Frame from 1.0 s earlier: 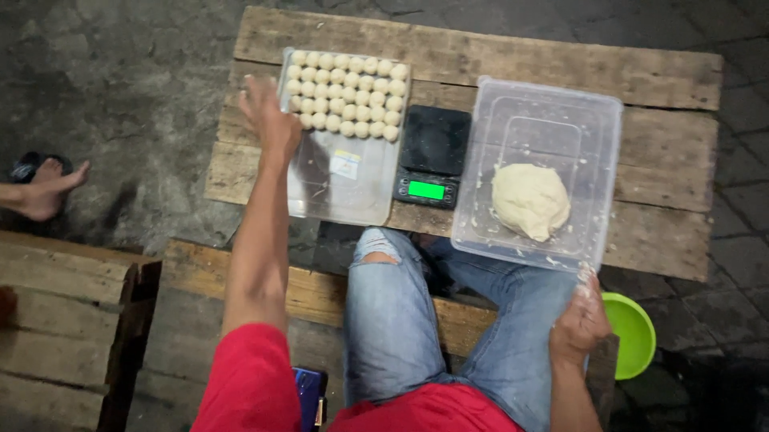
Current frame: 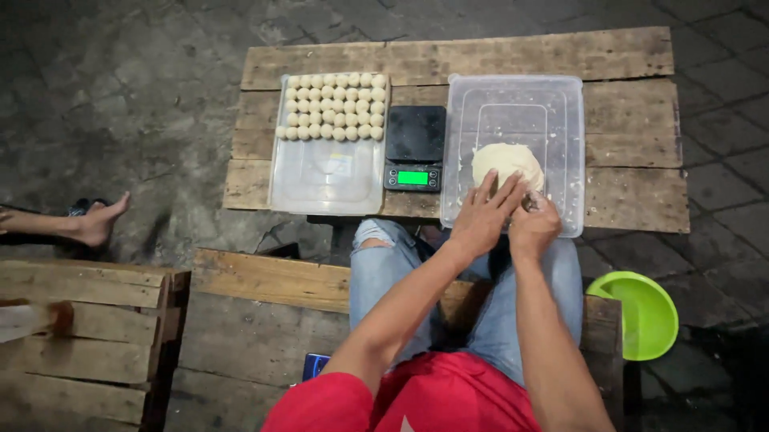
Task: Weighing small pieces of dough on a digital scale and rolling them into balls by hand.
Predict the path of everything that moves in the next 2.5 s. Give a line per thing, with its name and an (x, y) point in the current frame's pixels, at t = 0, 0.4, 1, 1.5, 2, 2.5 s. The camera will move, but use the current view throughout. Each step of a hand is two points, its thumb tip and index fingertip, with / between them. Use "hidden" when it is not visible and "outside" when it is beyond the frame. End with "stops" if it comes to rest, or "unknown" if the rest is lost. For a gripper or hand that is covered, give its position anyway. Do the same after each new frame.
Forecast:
small piece of dough: hidden hidden (519, 221) (520, 252) (477, 262) (457, 254)
left hand: (500, 214)/(523, 187) (504, 211)/(523, 183) (500, 218)/(520, 191) (482, 227)/(520, 188) (470, 267)/(471, 248) (453, 257)/(460, 245)
right hand: (519, 193)/(528, 191) (513, 208)/(532, 196) (515, 222)/(528, 214) (518, 254)/(530, 246) (506, 266)/(474, 258) (465, 273)/(465, 255)

